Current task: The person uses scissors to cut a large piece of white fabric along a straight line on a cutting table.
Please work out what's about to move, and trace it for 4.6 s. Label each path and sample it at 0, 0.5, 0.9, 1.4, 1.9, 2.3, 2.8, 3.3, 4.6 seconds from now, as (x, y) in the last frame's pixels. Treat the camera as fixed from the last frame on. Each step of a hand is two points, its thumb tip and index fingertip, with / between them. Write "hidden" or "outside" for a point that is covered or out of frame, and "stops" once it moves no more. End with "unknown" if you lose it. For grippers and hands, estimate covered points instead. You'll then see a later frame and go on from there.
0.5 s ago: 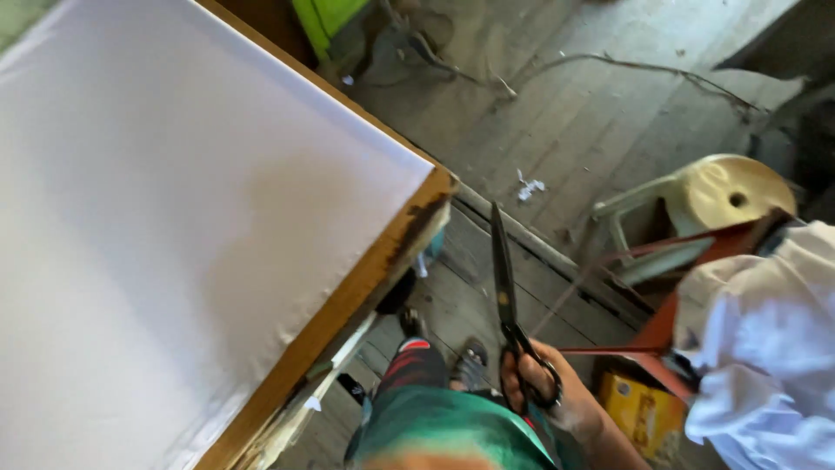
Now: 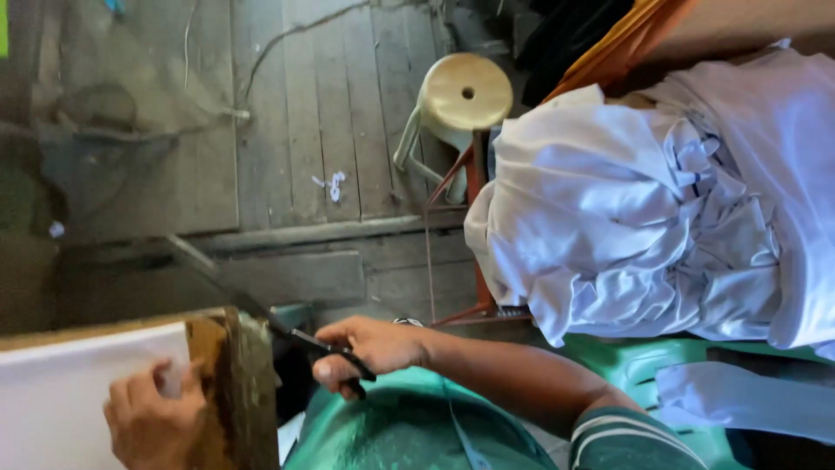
large black tailor's scissors: (284, 328) (280, 330) (290, 321) (297, 332) (275, 333) (279, 328) (281, 330) (281, 334) (262, 342)
large folded white fabric sheet: (72, 405) outside outside outside outside outside outside outside outside
left hand: (193, 361)/(159, 363) (164, 362)/(160, 360) (157, 365)/(160, 361) (163, 361)/(160, 360) (153, 363)/(155, 364) (163, 361)/(160, 359) (151, 367)/(156, 368) (154, 365)/(157, 365) (166, 365)/(161, 363)
right hand: (314, 367)/(322, 368) (308, 345)/(324, 351) (331, 329)/(344, 342) (339, 308)/(359, 348) (308, 304)/(336, 340) (315, 289)/(339, 333) (316, 294)/(342, 336) (316, 296)/(341, 338) (298, 304)/(323, 346)

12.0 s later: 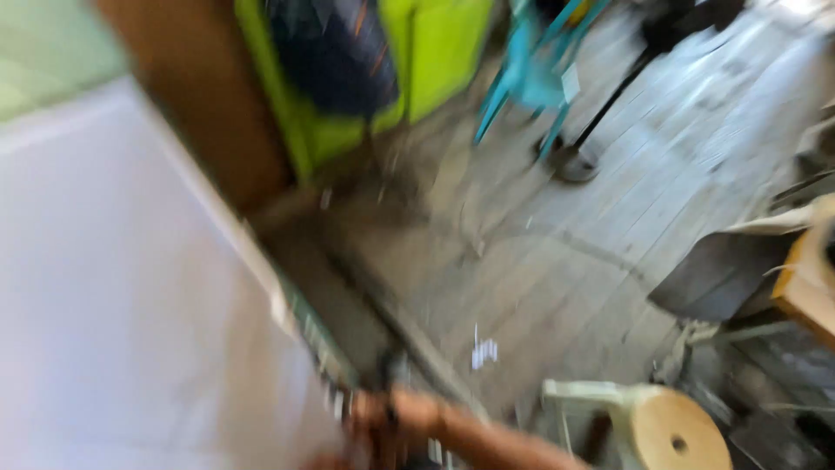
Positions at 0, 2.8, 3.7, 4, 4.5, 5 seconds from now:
large black tailor's scissors: (339, 396) (272, 274) (249, 256) (239, 250) (229, 241) (209, 215)
large folded white fabric sheet: (124, 307) hidden (44, 278) (41, 286) (115, 197) (123, 182)
right hand: (364, 406)/(361, 420) (287, 297)/(297, 322) (265, 273)/(257, 300) (254, 268)/(253, 289) (229, 258)/(242, 267) (218, 243)/(228, 258)

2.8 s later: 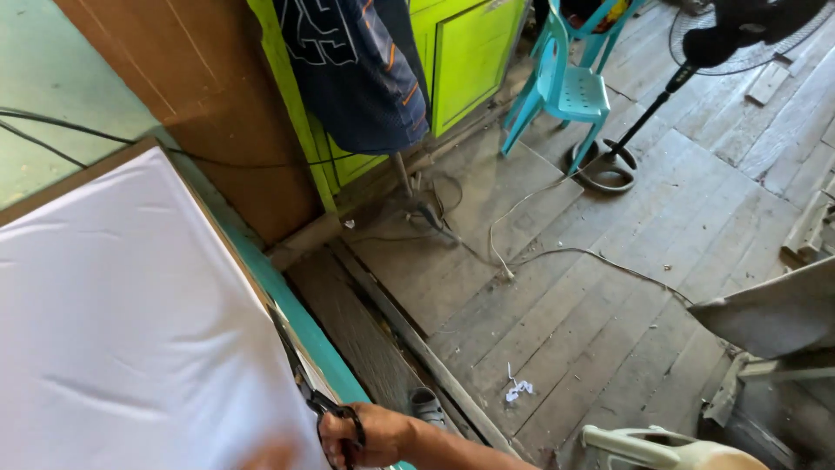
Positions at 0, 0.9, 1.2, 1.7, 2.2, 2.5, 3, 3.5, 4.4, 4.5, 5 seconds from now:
large black tailor's scissors: (307, 389) (280, 366) (269, 351) (259, 344) (237, 317) (235, 319) (222, 296) (210, 262) (182, 240) (181, 242) (173, 233)
large folded white fabric sheet: hidden (67, 400) (64, 412) (137, 302) (146, 281) (143, 283) (154, 265) (140, 276) (26, 400) (34, 399) (38, 397)
right hand: (324, 418)/(336, 446) (300, 392)/(291, 416) (286, 376)/(285, 394) (259, 367)/(273, 373) (247, 350)/(259, 367) (250, 340)/(248, 363) (222, 317)/(236, 333) (213, 280)/(216, 306) (197, 244)/(190, 278) (193, 248)/(191, 276) (189, 237)/(190, 266)

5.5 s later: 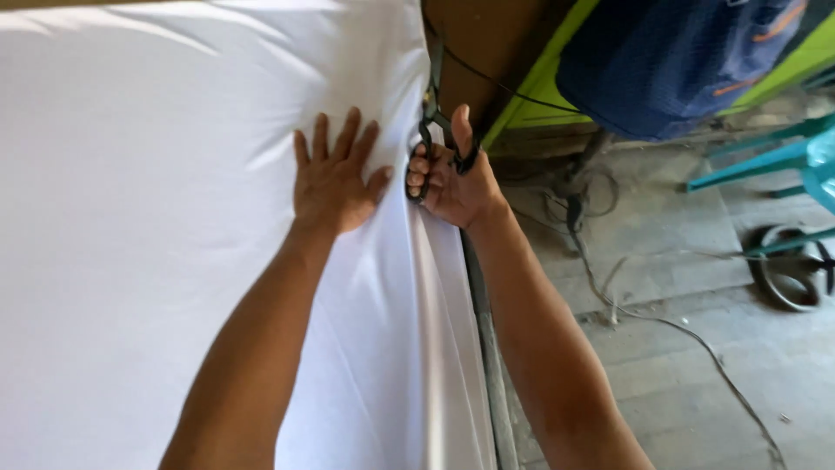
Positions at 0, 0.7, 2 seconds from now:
large black tailor's scissors: (431, 107) (428, 78) (564, 227)
large folded white fabric sheet: (222, 228) (225, 218) (353, 200)
left hand: (389, 170)/(374, 130) (390, 168)/(374, 127) (388, 194)/(406, 150)
right hand: (464, 115)/(417, 153) (450, 81)/(417, 118) (569, 257)/(543, 300)

